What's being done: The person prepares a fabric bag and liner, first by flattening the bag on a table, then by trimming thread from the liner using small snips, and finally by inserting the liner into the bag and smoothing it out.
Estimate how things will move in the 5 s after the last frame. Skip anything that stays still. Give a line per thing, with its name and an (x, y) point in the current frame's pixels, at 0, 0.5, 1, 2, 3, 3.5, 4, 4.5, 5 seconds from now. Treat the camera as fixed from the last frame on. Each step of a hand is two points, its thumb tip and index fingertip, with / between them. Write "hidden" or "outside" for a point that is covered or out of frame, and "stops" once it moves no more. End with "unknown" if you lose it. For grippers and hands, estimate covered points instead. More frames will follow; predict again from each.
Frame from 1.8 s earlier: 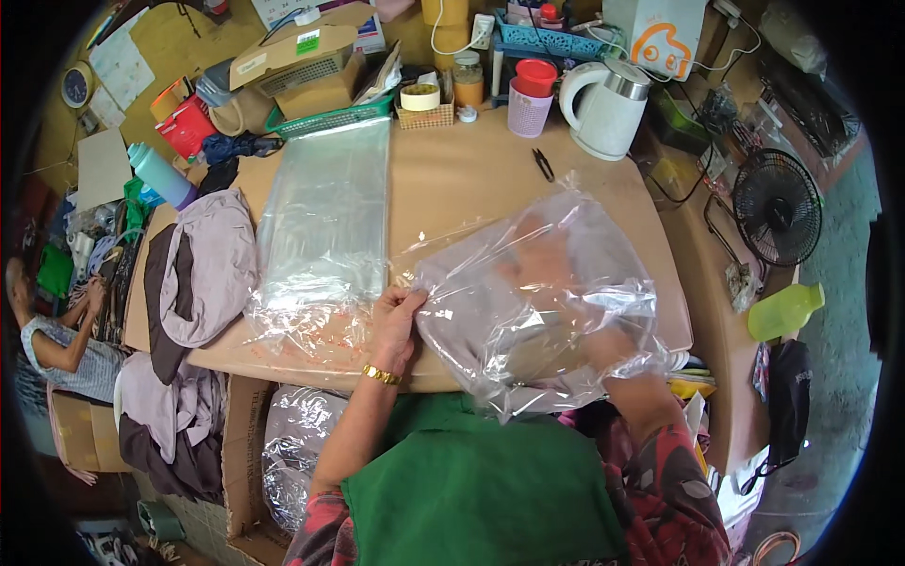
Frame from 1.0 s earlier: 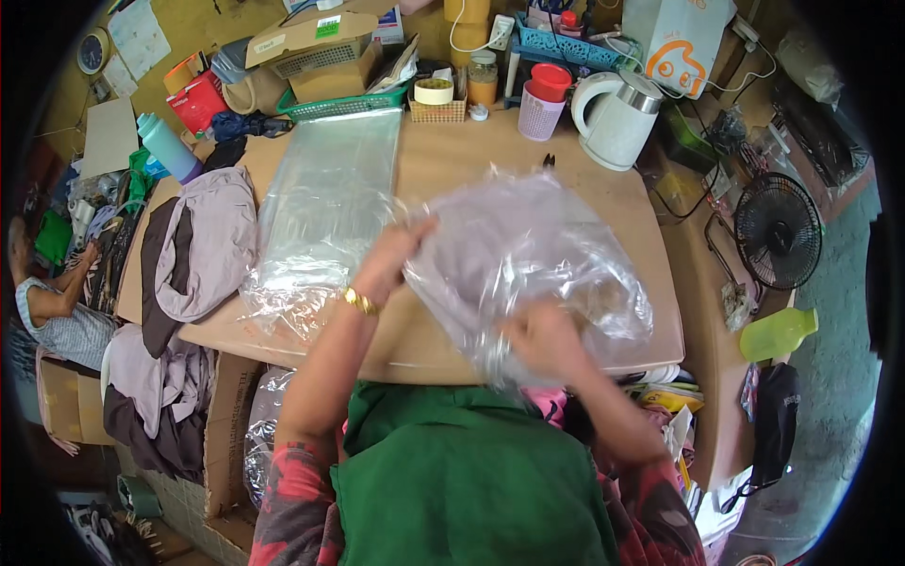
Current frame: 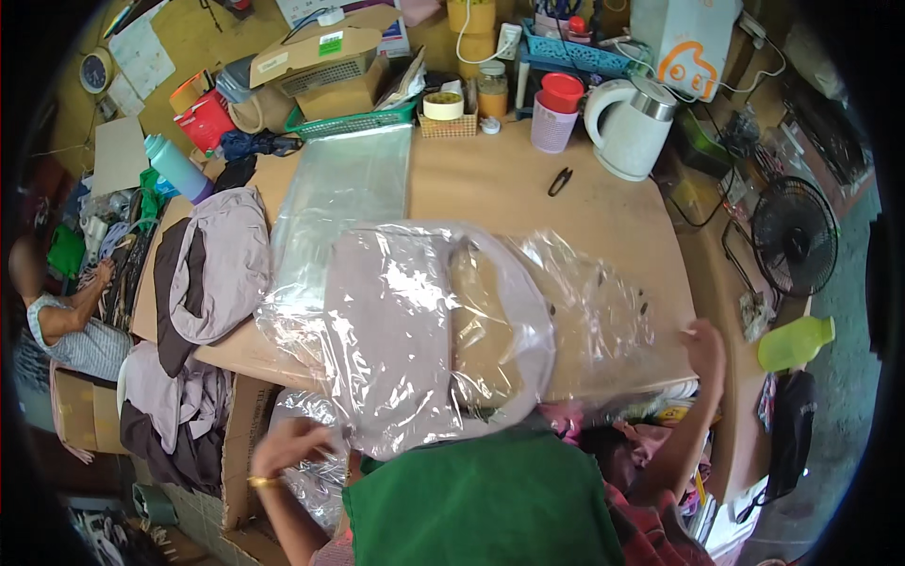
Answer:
lilac fabric shoulder bag: (399, 333) (401, 323) (413, 320) (416, 321) (418, 318) (498, 232) (335, 280) (365, 288) (360, 319)
clear plastic packaging bag: (488, 328) (470, 323) (490, 320) (497, 316) (485, 312) (502, 189) (422, 271) (435, 293) (424, 287)
left hand: (320, 415)/(319, 429) (360, 219)/(351, 219) (399, 235)/(375, 203) (410, 245)/(387, 215) outside (442, 309)/(450, 293) (282, 337)/(254, 307) unknown
right hand: (682, 331)/(689, 329) (568, 245)/(576, 241) (588, 232)/(597, 231) (680, 223)/(671, 238) (622, 281)/(624, 273) outside (641, 210)/(649, 190) (597, 292)/(595, 285) (592, 256)/(591, 255)

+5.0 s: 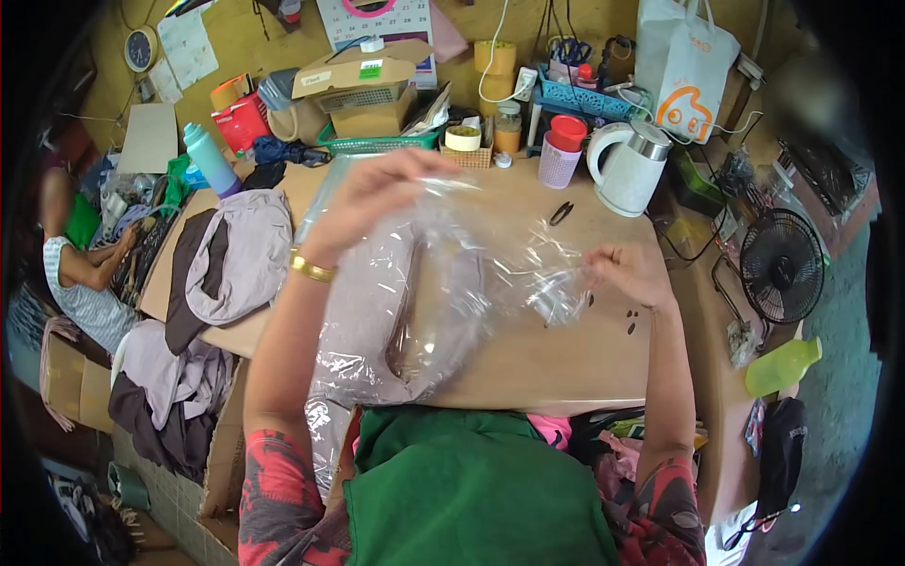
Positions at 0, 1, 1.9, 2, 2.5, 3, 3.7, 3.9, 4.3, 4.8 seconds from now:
lilac fabric shoulder bag: (379, 304) (369, 305) (371, 314) (369, 313) (373, 324) (410, 320) (388, 288) (384, 293) stops
clear plastic packaging bag: (438, 283) (415, 268) (420, 261) (417, 260) (435, 300) (463, 314) (427, 299) (417, 306) stops
left hand: (425, 191)/(423, 182) (341, 172)/(324, 161) (320, 108)/(321, 134) (309, 91)/(318, 127) (322, 247)/(298, 210) (479, 247)/(469, 194) (493, 316)/(498, 322) (478, 320)/(497, 315) (484, 308)/(502, 297) (483, 324)/(482, 323)
right hand: (586, 274)/(586, 274) (646, 253)/(646, 257) (631, 248)/(636, 252) (623, 250)/(628, 256) (616, 300)/(621, 297) (584, 262)/(594, 250) (543, 272)/(549, 265) (507, 282)/(520, 278) (535, 262)/(490, 252) (554, 264)/(556, 238)

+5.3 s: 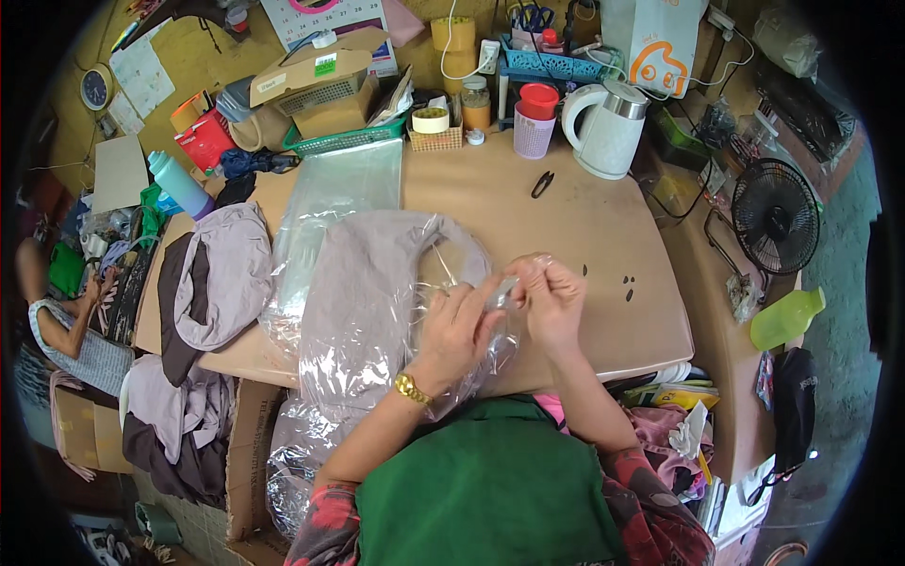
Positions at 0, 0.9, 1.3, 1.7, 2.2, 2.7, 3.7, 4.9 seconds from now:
lilac fabric shoulder bag: (368, 304) (369, 307) (367, 306) (367, 307) (367, 304) (370, 304) (542, 282) (540, 279)
clear plastic packaging bag: (399, 311) (400, 313) (401, 311) (400, 313) (401, 309) (402, 310) (481, 295) (481, 303)
left hand: (500, 321)/(492, 278) (493, 300)/(492, 292) (504, 306)/(503, 298) (501, 314)/(497, 301) (514, 316)/(523, 294) (516, 304)/(506, 272) (384, 262)/(382, 277) (377, 327)/(377, 334)
right hand: (523, 264)/(507, 275) (507, 312)/(519, 309) (508, 294)/(512, 293) (522, 303)/(514, 299) (524, 292)/(518, 303) (544, 268)/(533, 255) (533, 214)/(540, 209) (539, 218)/(542, 219)

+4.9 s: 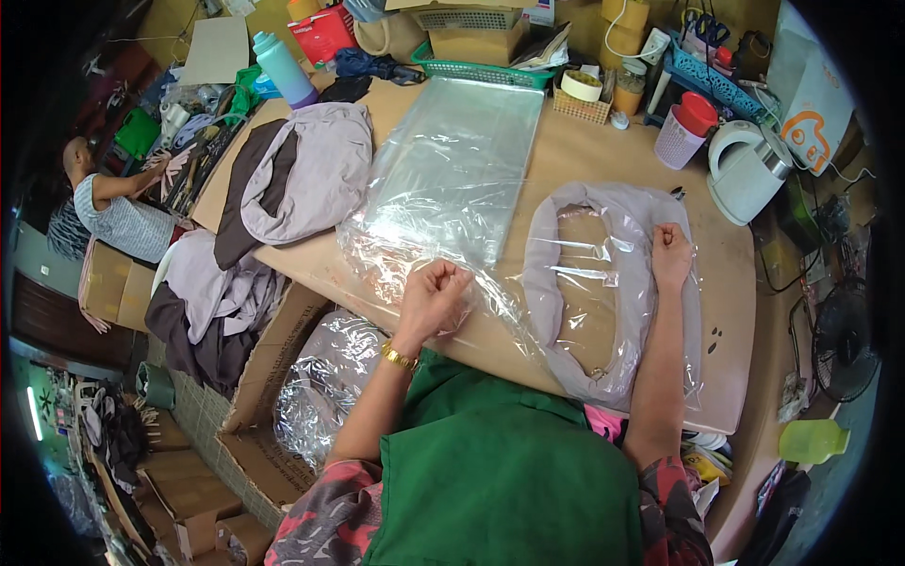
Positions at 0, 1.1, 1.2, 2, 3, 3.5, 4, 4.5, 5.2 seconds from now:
lilac fabric shoulder bag: (636, 290) (610, 298) (607, 300) (645, 277) (391, 361) (336, 368) stops
clear plastic packaging bag: (573, 290) (553, 284) (549, 285) (584, 297) (370, 389) (326, 381) stops
lilac fabric bag with dark brown liner: (294, 177) (294, 177) (294, 177) (294, 177) (294, 177) (294, 177) (305, 162) (320, 158) (574, 283)
small black thread snips: (676, 192) (676, 192) (676, 192) (676, 192) (676, 192) (676, 192) (676, 192) (671, 225) (715, 234)
left hand: (467, 278)/(463, 284) (477, 228)/(464, 194) (474, 230)/(462, 196) (434, 255)/(418, 253) (328, 443)/(318, 458) (274, 313)/(247, 293) (316, 175)/(310, 180) (291, 158)/(297, 158) (478, 293)/(469, 287)
right hand: (657, 229)/(659, 230) (609, 226)/(624, 202) (609, 229)/(623, 206) (686, 303)/(698, 297) (396, 399)/(386, 385) (648, 187)/(665, 172) (661, 252)/(653, 227) (651, 234)/(658, 228) (702, 245)/(703, 244)

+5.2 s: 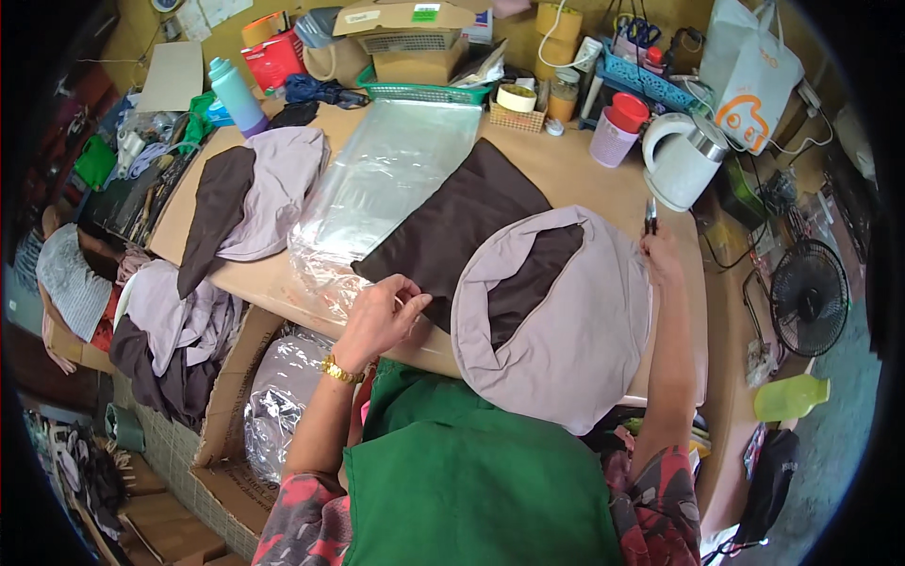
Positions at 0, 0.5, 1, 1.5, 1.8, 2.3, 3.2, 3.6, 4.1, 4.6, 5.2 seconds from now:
lilac fabric bag with dark brown liner: (516, 283) (514, 282) (520, 312) (533, 325) (531, 327) (544, 319) (541, 324) (537, 332) stops
small black thread snips: (651, 219) (524, 233) (640, 281) (579, 264) (571, 273) (537, 212) (521, 253) (523, 270) (515, 277) (490, 260) (511, 253)
left hand: (422, 301)/(413, 296) (475, 335)/(481, 307) (508, 382)/(500, 341) (501, 380)/(493, 335) (406, 222)/(385, 222) (479, 251)/(454, 196) (447, 260)/(449, 245) (402, 220)/(412, 220) (469, 259)/(476, 255) (443, 246)/(455, 257) (462, 254)/(470, 271)
right hand: (638, 231)/(639, 230) (490, 249)/(496, 230) (634, 294)/(640, 276) (576, 282)/(571, 264) (573, 283)/(567, 266) (514, 217)/(510, 211) (488, 269)/(507, 265) (492, 273)/(517, 269) (491, 282)/(511, 275) (504, 275)/(512, 246) (502, 260)/(522, 261)

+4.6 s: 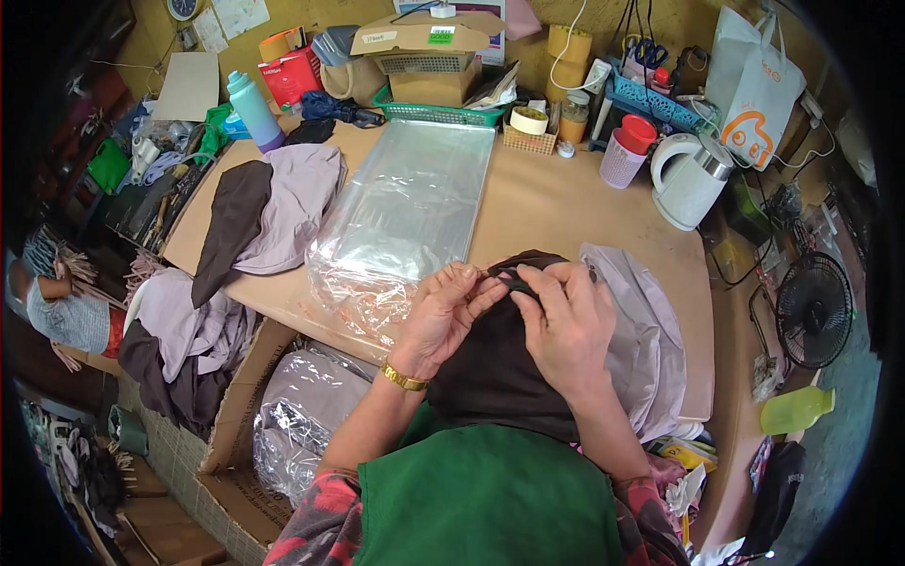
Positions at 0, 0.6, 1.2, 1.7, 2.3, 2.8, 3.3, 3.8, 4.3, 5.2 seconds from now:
lilac fabric bag with dark brown liner: (552, 351) (553, 354) (556, 345) (560, 342) (566, 340) (569, 338) stops
small black thread snips: (518, 283) (536, 275) (558, 270) (543, 259) (555, 250) (562, 249) (556, 249) (523, 280) (485, 324) (553, 276)
left hand: (466, 267)/(477, 277) (485, 275)/(492, 291) (514, 268)/(492, 238) (491, 250)/(482, 261) (400, 233)/(400, 241) (431, 296)/(423, 309) (491, 315)/(468, 314) (464, 328)/(463, 338) (466, 324)/(468, 337) (478, 326)/(470, 331)
right hand: (524, 296)/(532, 268) (522, 282)/(541, 283) (538, 257)/(540, 266) (530, 253)/(536, 249) (538, 241)/(540, 254) (544, 242)/(546, 257) (544, 239)/(545, 247) (522, 290)/(530, 274) (491, 332)/(497, 317) (527, 289)/(545, 265)

